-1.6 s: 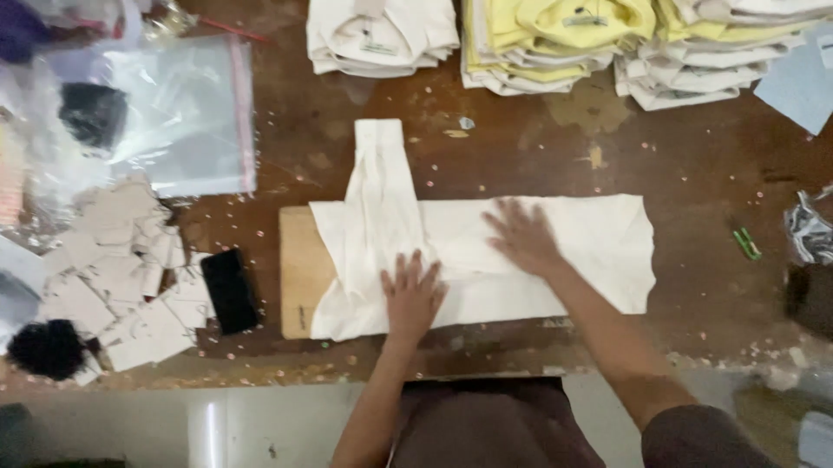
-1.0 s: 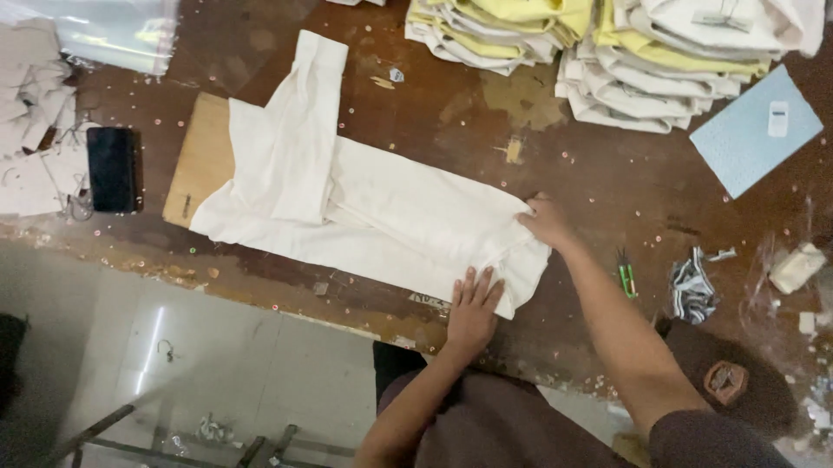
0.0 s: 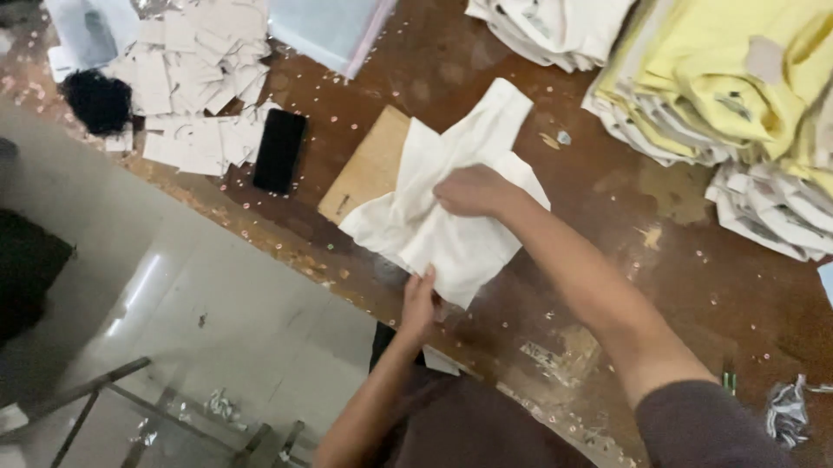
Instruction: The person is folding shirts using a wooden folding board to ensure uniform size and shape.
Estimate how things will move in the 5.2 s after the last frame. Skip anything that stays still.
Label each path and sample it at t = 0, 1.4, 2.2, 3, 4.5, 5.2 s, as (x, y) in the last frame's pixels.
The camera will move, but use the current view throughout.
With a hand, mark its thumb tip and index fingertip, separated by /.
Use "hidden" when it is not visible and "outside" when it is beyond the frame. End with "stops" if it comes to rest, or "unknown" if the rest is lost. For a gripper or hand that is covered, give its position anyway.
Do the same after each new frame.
white long-sleeved shirt: (449, 208) (440, 251) (440, 238) (375, 149) (419, 190) (422, 195)
wooden folding board: (368, 165) (480, 312) (617, 288) (624, 283) stops
paper hang tag with string: hidden hidden hidden (205, 66) (486, 321) hidden
left hand: (434, 266)/(440, 263) (412, 319)/(398, 311) (411, 294)/(404, 293) (210, 65)/(205, 59) (421, 268)/(427, 256) (428, 265)/(429, 263)
right hand: (445, 202)/(438, 200) (535, 277)/(536, 272) (649, 322)/(693, 330) (345, 179)/(366, 148) (523, 280)/(522, 295) (437, 272)/(432, 270)

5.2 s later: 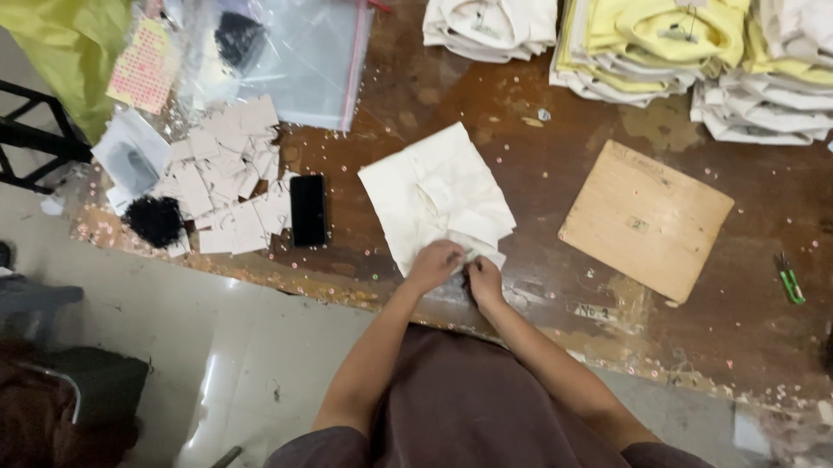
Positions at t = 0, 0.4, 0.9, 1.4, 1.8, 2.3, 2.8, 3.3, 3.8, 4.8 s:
white long-sleeved shirt: (436, 202) (441, 200) (436, 201) (436, 200) (436, 201) (436, 200) (434, 197) (430, 204) outside hidden
paper hang tag with string: hidden hidden hidden hidden hidden (447, 291) (451, 259) (455, 229) outside hidden
left hand: (463, 257)/(463, 256) (458, 251)/(457, 249) (434, 232)/(437, 231) (456, 259)/(466, 241) (457, 258)/(466, 241) (456, 259)/(452, 248) (436, 256)/(439, 250) (445, 219)/(416, 218) outside outside
right hand: (472, 265)/(468, 265) (462, 273)/(463, 259) (486, 275)/(482, 270) (472, 269)/(472, 265) (467, 265)/(465, 262) (464, 258)/(461, 262) (475, 273)/(474, 271) (458, 184)/(467, 185) outside outside

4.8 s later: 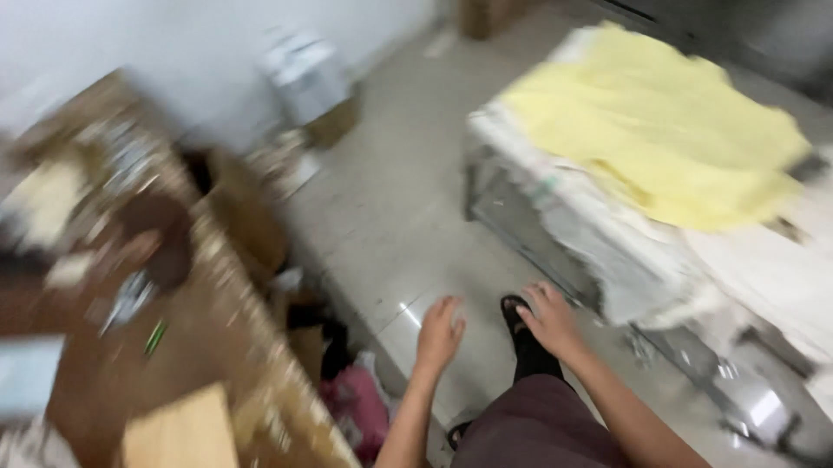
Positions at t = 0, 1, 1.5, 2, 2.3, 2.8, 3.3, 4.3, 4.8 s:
yellow long-sleeved shirt: (657, 127) (633, 134) (443, 358) outside outside (237, 398) outside outside outside
left hand: (463, 319)/(460, 299) (499, 194)/(485, 203) (367, 449)/(373, 442) outside outside outside outside outside outside
right hand: (518, 307)/(522, 290) (624, 259)/(615, 261) (554, 377)/(552, 379) (360, 417)/(336, 390) (268, 425)/(248, 415) (210, 288)/(212, 288) outside outside (152, 454)/(157, 416)

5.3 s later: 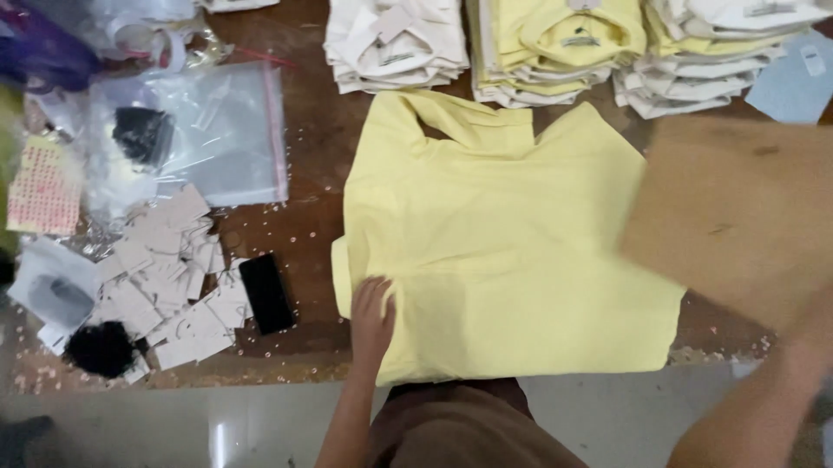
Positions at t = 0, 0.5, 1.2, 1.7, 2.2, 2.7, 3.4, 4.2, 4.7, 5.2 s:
wooden folding board: (735, 214) (385, 277) (371, 261) stops
yellow long-sleeved shirt: (501, 254) (504, 253) (516, 251) (515, 243) (513, 239) (516, 240) (513, 241) (510, 237) (505, 238) (506, 230)
left hand: (391, 297)/(392, 282) (320, 330)/(316, 319) (394, 378)/(378, 369) (408, 397)/(410, 399) (376, 299)/(396, 297) (359, 372)/(334, 360) (386, 352)/(370, 336) (387, 351)/(381, 334) stops
right hand: (757, 261)/(753, 262) (448, 282)/(451, 283) (606, 391)/(602, 392) (581, 370)/(553, 343) (622, 293)/(625, 304) (647, 313)/(669, 318) (489, 356)/(503, 329) (508, 320)/(518, 314) (511, 320)/(518, 315) (513, 316)/(519, 314)

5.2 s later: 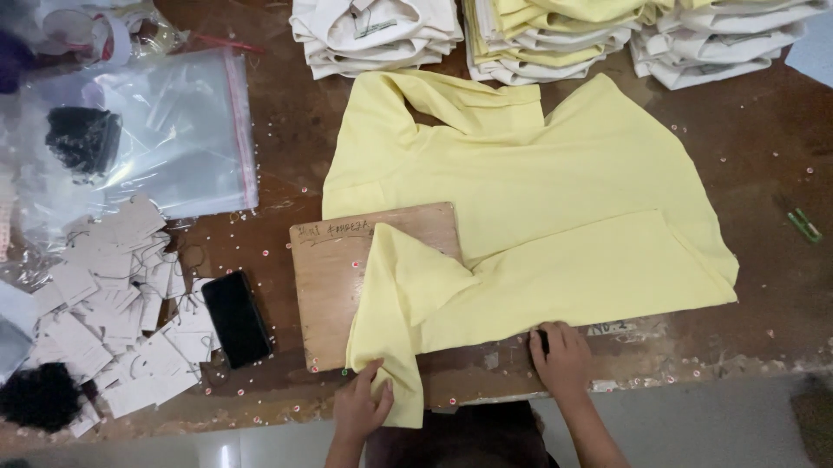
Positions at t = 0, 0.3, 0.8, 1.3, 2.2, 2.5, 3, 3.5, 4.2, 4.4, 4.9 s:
yellow long-sleeved shirt: (521, 227) (520, 227) (527, 224) (561, 239) (554, 194) (531, 204) (525, 211) (545, 257) (537, 263) (537, 283) (542, 264)
left hand: (387, 383)/(379, 362) (381, 396)/(381, 362) (394, 393)/(368, 368) (489, 349)/(450, 312) (415, 326)/(407, 301) (411, 326)/(407, 297) (379, 146)/(369, 146) (387, 306)/(387, 282) (395, 310)/(412, 300) (386, 312)/(388, 300) (504, 314)/(491, 283)
right hand: (534, 332)/(541, 330) (539, 334)/(542, 333) (538, 335)/(543, 332) (523, 293)/(506, 276) (702, 159)/(672, 146) (705, 241)/(651, 236) (616, 118)/(607, 106) (609, 201)/(616, 198) (466, 328)/(470, 286) (435, 218)/(458, 177) (467, 260)/(452, 234)

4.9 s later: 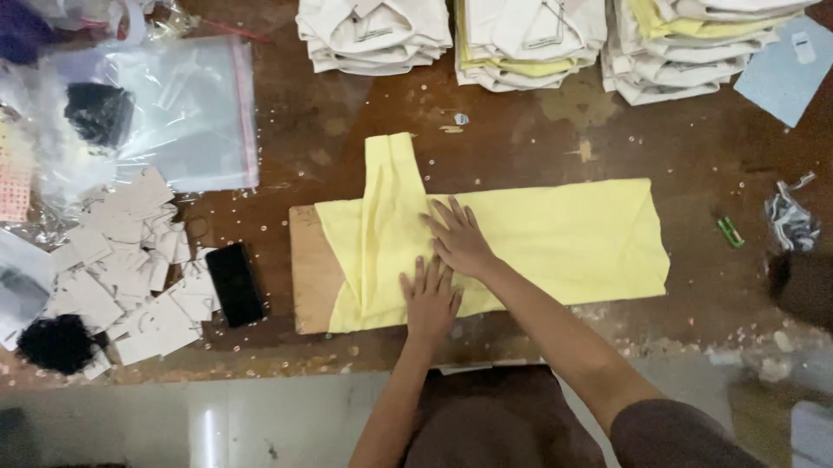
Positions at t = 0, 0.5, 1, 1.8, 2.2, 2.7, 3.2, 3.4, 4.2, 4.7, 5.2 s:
wooden folding board: (312, 270) (312, 270) (312, 270) (312, 270) (312, 270) (492, 315) (471, 287) (495, 278) (566, 188) stops
yellow long-sleeved shirt: (495, 250) (493, 234) (464, 245) (407, 250) (374, 256) (403, 284) (405, 275) (401, 273) (311, 249) (294, 223) (404, 262)
left hand: (460, 290)/(451, 263) (633, 306)/(630, 266) (572, 291)/(562, 284) (418, 301)/(418, 284) (337, 333)/(337, 336) (414, 373)/(410, 357) (416, 350)/(402, 347) (405, 347)/(388, 352) (243, 300)/(244, 303) (69, 215)/(34, 212) (254, 299)/(257, 296)
right hand: (433, 243)/(421, 220) (631, 197)/(637, 168) (587, 198)/(569, 197) (385, 257)/(388, 253) (358, 204)/(356, 182) (449, 225)/(440, 228) (475, 300)/(478, 306) (518, 301)/(519, 305) (293, 299)/(301, 264) (279, 268)/(289, 235) (396, 304)/(397, 266)

